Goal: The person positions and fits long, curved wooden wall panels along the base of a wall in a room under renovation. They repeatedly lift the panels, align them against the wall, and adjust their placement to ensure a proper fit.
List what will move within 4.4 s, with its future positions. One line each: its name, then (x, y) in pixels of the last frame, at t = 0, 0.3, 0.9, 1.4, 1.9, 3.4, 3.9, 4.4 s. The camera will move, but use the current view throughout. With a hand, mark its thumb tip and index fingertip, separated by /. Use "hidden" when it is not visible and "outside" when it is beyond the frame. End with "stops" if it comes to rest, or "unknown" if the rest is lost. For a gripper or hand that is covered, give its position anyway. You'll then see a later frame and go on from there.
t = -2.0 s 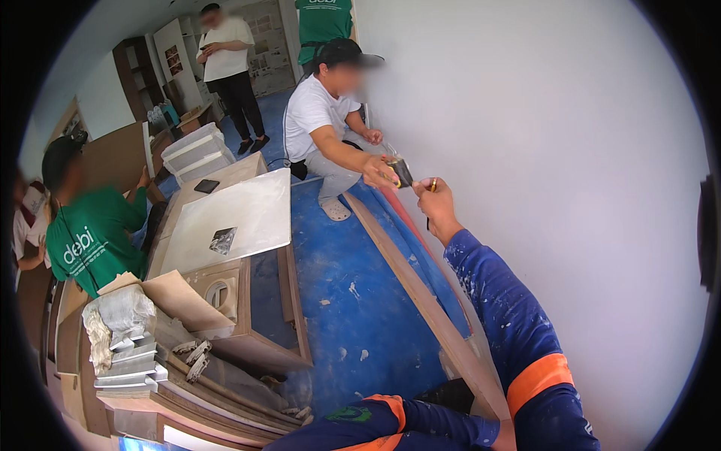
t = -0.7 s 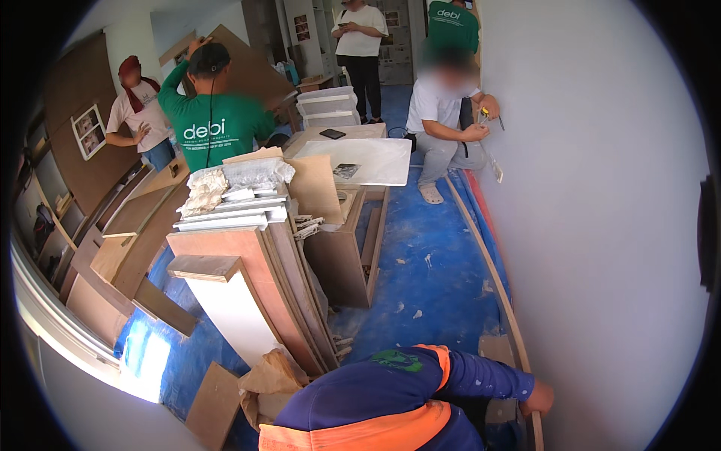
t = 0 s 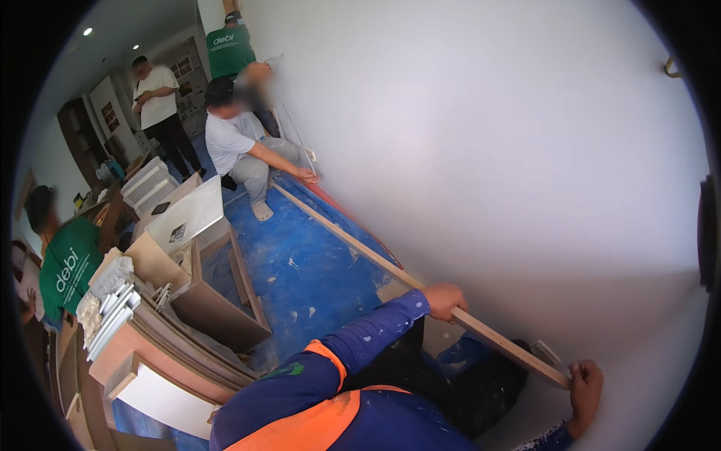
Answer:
right hand: (576, 367)/(574, 371) (577, 360)/(578, 364) (575, 354)/(577, 358) stops

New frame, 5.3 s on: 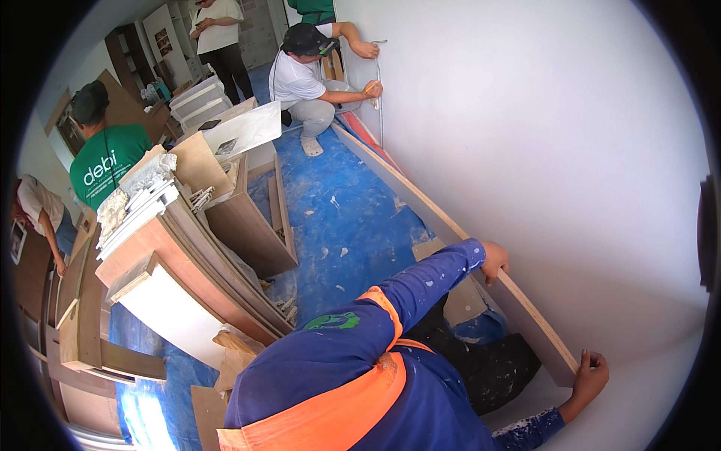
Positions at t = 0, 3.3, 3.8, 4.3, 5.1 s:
long wooden panel: (462, 242) (439, 219) (440, 222) (439, 222) (461, 239)

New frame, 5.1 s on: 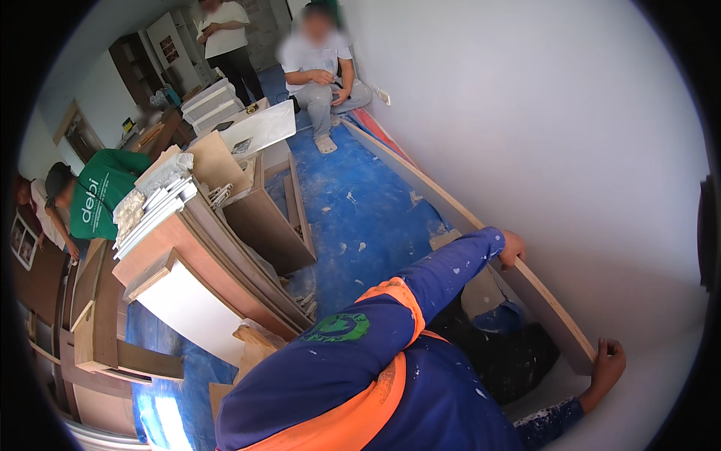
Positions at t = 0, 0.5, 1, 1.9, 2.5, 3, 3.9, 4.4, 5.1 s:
long wooden panel: (478, 230) (477, 232) (479, 230) (535, 254) (542, 262) (541, 260) (543, 256) stops
left hand: (501, 269)/(518, 266) (500, 272)/(518, 269) (499, 270)/(515, 268) (532, 258)/(542, 251) (540, 257)/(550, 249) (554, 254)/(558, 242) (513, 219)/(514, 231) stops
right hand: (605, 341)/(606, 345) (602, 344)/(605, 345) (603, 343)/(605, 344) (559, 366)/(552, 368) (585, 345)/(576, 344) (584, 344)/(576, 343) (585, 345)/(577, 350) stops

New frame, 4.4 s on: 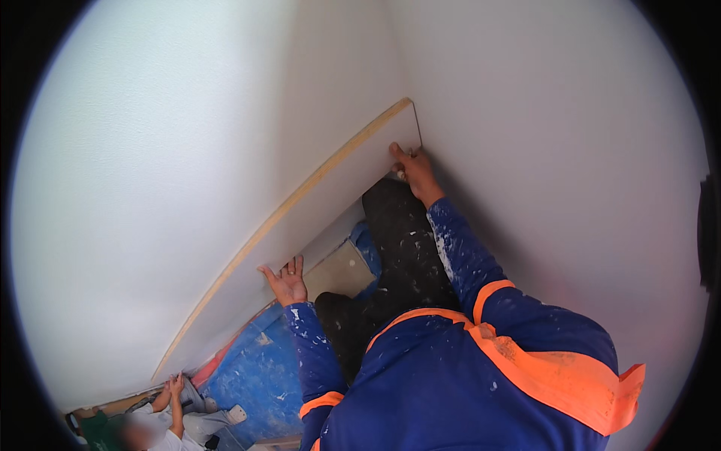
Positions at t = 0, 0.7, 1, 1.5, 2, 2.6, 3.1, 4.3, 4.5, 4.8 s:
long wooden panel: (290, 227) (290, 231) (287, 232) (286, 233) (283, 234) (282, 234) (283, 231) (254, 256) (263, 241) (258, 249)
right hand: (390, 146)/(395, 151) (391, 148)/(395, 156) (392, 147)/(397, 154) (391, 147)/(397, 156) (391, 144)/(394, 152) (392, 144)/(396, 152) (395, 141)/(397, 148) (404, 131)/(401, 131) (413, 122)/(412, 127) (408, 124)/(404, 129)

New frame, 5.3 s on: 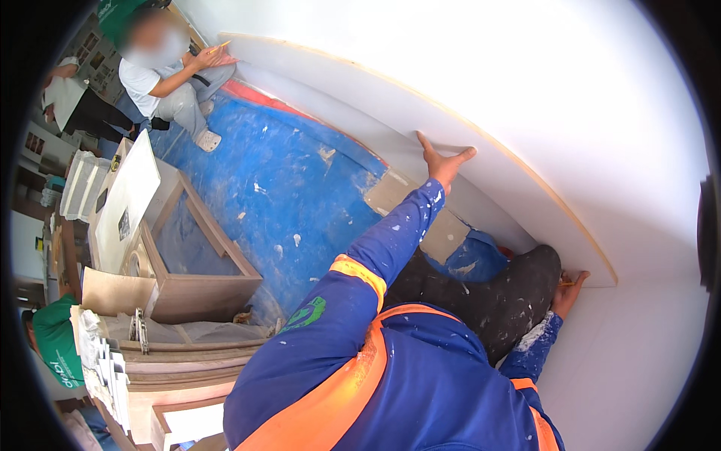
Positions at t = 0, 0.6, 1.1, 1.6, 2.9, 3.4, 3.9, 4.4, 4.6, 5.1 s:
long wooden panel: (457, 140) (444, 131) (448, 131) (454, 136) (438, 106) (428, 118) (450, 140) (473, 162) (473, 161) (467, 162)
yellow pencil: (568, 283) (571, 303) (579, 225) (392, 76) (349, 54) (369, 65) (392, 79) (538, 178) (581, 227) (615, 280)
left hand: (476, 151)/(421, 134) (476, 152)/(420, 135) (477, 154)/(421, 136) (471, 149)/(424, 136) (478, 154)/(428, 138) (459, 160)/(458, 136) (463, 158)/(437, 150) (461, 150)/(413, 136) (459, 149)/(410, 134) (452, 146)/(404, 134)
right hand: (588, 274)/(578, 266) (579, 294)/(573, 292) (573, 213)/(565, 209) (398, 80)/(397, 75) (355, 56)/(355, 54) (341, 59)/(341, 57) (386, 96)/(390, 89) (530, 199)/(536, 194) (575, 245)/(580, 240) (610, 288)/(615, 287)

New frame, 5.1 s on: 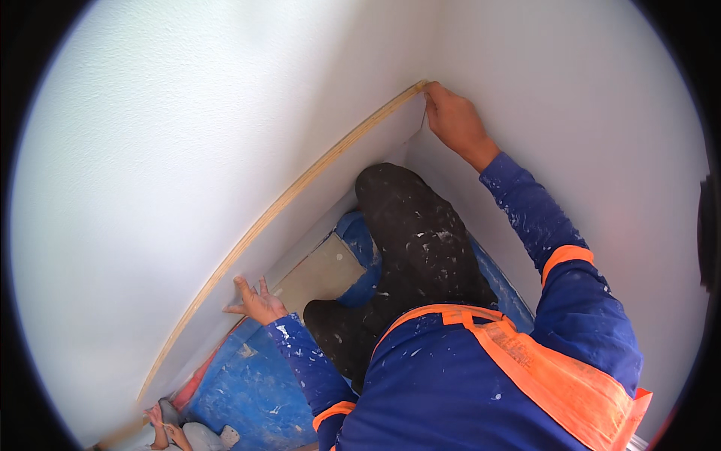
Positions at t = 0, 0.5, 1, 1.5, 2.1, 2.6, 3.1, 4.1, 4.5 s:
long wooden panel: (259, 250) (262, 249) (260, 253) (256, 252) (232, 277) (223, 277) (221, 310) (204, 344) (226, 325)
yellow pencil: (422, 87) (433, 86) (414, 100) (427, 135) (417, 134) (411, 133) (417, 155) hidden hidden
left hand: (240, 277)/(229, 308) (241, 276)/(230, 308) (241, 276)/(231, 309) (242, 274)/(229, 305) (234, 277)/(240, 295) (226, 303)/(235, 274) (213, 338)/(213, 308) (192, 376)/(193, 345) (214, 366)/(210, 334)
right hand: (431, 97)/(431, 89) (435, 90)/(439, 88) (412, 104)/(416, 102) (437, 137)/(432, 137) (418, 153)/(414, 143) (410, 132)/(407, 133) (421, 162)/(407, 148) (388, 201)/(382, 199) (438, 172)/(428, 171)

